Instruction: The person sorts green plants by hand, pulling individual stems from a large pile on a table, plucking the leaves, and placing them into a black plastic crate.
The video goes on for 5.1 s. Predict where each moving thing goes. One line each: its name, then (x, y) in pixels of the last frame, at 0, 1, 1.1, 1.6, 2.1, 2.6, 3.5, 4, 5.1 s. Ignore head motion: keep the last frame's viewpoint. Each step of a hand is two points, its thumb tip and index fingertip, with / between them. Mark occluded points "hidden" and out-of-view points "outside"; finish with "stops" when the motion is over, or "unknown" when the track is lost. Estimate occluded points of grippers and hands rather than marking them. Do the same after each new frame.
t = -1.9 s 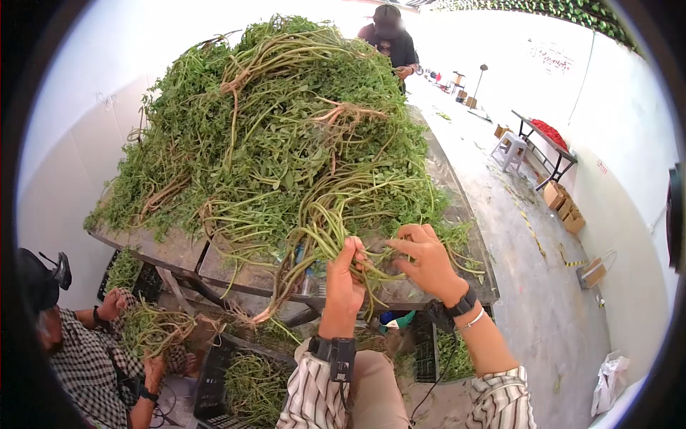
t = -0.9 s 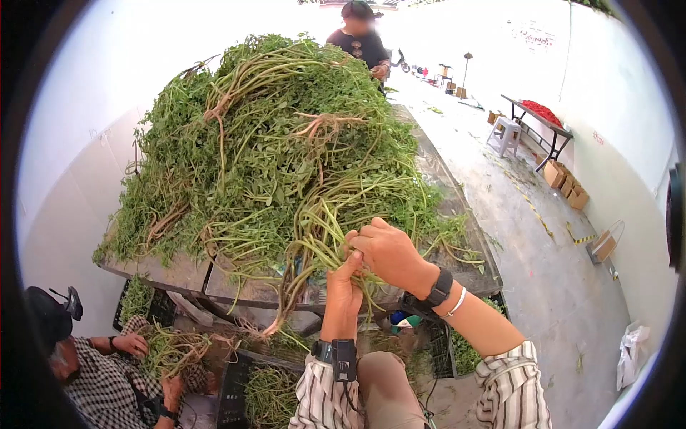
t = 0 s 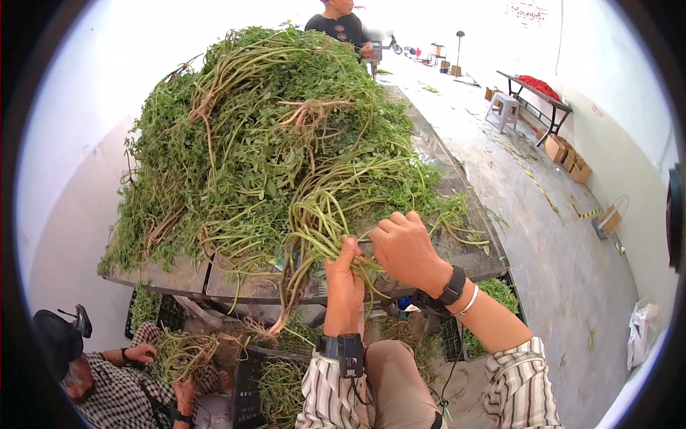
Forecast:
small leafy sprig: hidden hidden hidden (406, 214) (407, 221) (519, 258) hidden hidden hidden
left hand: (349, 239)/(348, 238) (339, 238)/(342, 241) (337, 238)/(341, 243) (334, 234)/(338, 253) (335, 234)/(340, 253) (327, 234)/(336, 255) (327, 236)/(336, 255) (329, 239)/(336, 249) (323, 240)/(333, 250)
right hand: (378, 247)/(383, 245) (390, 247)/(391, 243) (389, 242)/(389, 240) (411, 214)/(410, 212) (408, 205)/(405, 207) (533, 247)/(524, 251) (466, 241)/(466, 233) (444, 219)/(445, 213) (416, 233)/(408, 230)

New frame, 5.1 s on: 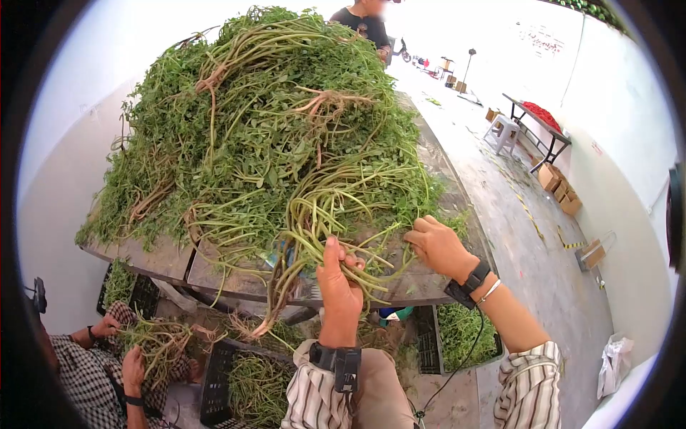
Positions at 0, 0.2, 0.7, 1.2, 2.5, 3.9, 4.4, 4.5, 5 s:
handful of leafy sprigs: hidden hidden hidden hidden hidden hidden (371, 218) (402, 224) (410, 231)
left hand: (326, 240)/(335, 252) (322, 241)/(332, 251) (320, 242)/(328, 252) (339, 239)/(349, 242) (366, 245)/(364, 239) (365, 245)/(356, 239) (365, 240)/(362, 235) (366, 245)/(363, 240) (366, 243)/(363, 242)
right hand: (418, 244)/(410, 239) (426, 235)/(421, 230) (436, 220)/(431, 214) (412, 204)/(409, 202) (382, 226)/(368, 216) (367, 238)/(373, 236) (374, 219)/(373, 225) (399, 187)/(396, 191) (408, 198)/(404, 200)

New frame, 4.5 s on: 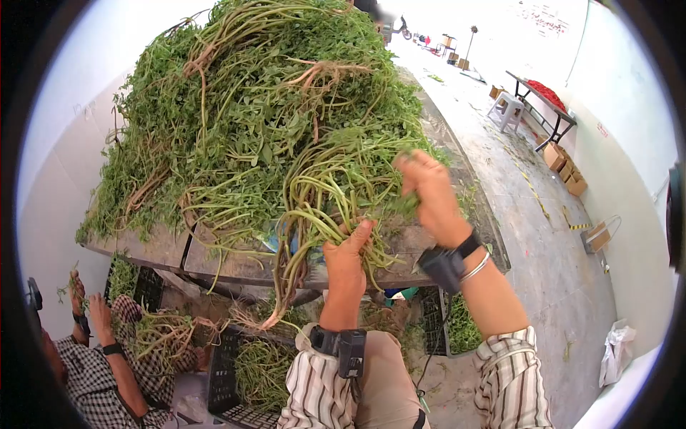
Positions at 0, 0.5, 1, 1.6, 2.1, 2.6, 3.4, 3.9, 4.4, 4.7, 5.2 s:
handful of leafy sprigs: (405, 199) (413, 208) (384, 200) (389, 210) (378, 202) (371, 201) (531, 273) hidden hidden hidden hidden
small leafy sprig: hidden hidden hidden hidden hidden hidden (453, 207) (449, 204) (445, 210) (443, 213) (439, 219)
left hand: (367, 223)/(363, 218) (367, 220)/(364, 219) (365, 220)/(362, 216) (364, 221)/(361, 216) (373, 224)/(370, 218) (370, 221)/(367, 218) (368, 221)/(352, 219) (366, 223)/(357, 218) (365, 222)/(362, 216) (370, 228)/(365, 217) (382, 228)/(372, 225)
right hand: (401, 160)/(397, 164) (411, 172)/(407, 174) (376, 184)/(382, 190) (381, 206)/(383, 219) (377, 208)/(379, 218) (387, 215)/(391, 197) (528, 291)/(530, 287) (470, 260)/(464, 242) (409, 221)/(410, 218) (381, 237)/(385, 233) (449, 195)/(445, 191)

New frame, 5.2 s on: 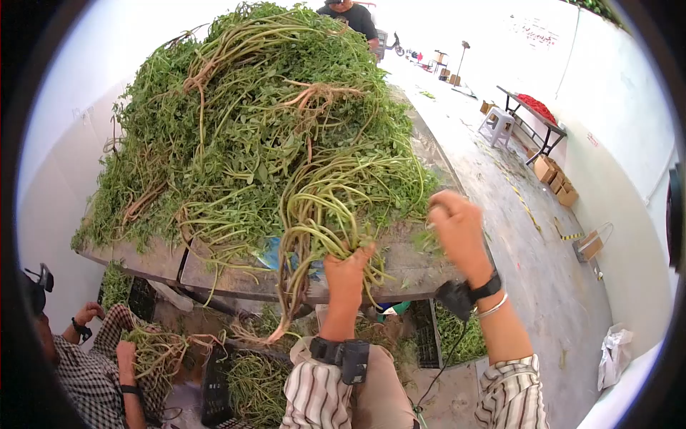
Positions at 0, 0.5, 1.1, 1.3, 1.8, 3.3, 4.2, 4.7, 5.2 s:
bunch of long green stems with roots: (317, 214) (313, 212) (325, 216) (323, 219) (299, 224) (283, 245) (252, 264) (252, 258) (246, 234)
small leafy sprig: (428, 236) (518, 269) hidden hidden hidden hidden hidden hidden hidden
left hand: (373, 245)/(364, 242) (355, 242)/(336, 232) (345, 238)/(330, 233) (348, 238)/(330, 236) (315, 248)/(303, 248) (261, 264)/(272, 264) (240, 308)/(247, 305) (260, 314)/(257, 305) (249, 305)/(246, 301)
right hand: (437, 212)/(434, 209) (537, 254)/(532, 254) (508, 301)/(509, 295) (496, 314)/(493, 310) (475, 271)/(472, 265) (460, 260)/(460, 255) (460, 264)/(459, 259) (365, 226)/(345, 166) (327, 188)/(330, 170)

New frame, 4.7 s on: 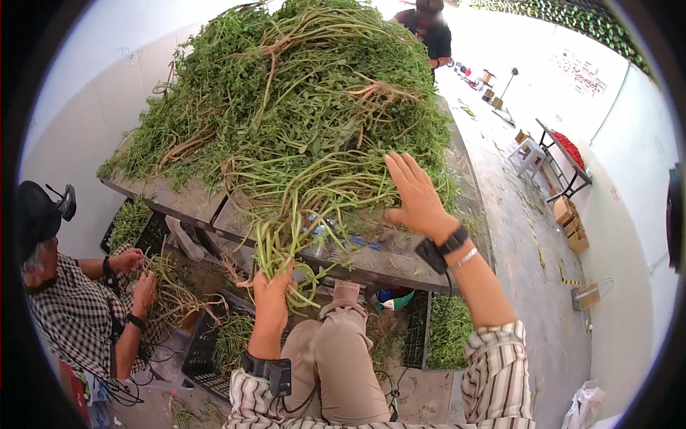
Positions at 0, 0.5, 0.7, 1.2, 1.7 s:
bunch of long green stems with roots: (292, 214) (290, 192) (286, 155) (284, 174) (286, 175)
left hand: (286, 264)/(283, 257) (279, 253)/(276, 250) (272, 221)/(268, 216) (281, 206)/(283, 205) (284, 204)/(288, 208)
right hand: (393, 211)/(389, 156) (367, 172)/(374, 157) (375, 142)/(385, 130) (345, 203)/(348, 163) (355, 207)/(352, 190)

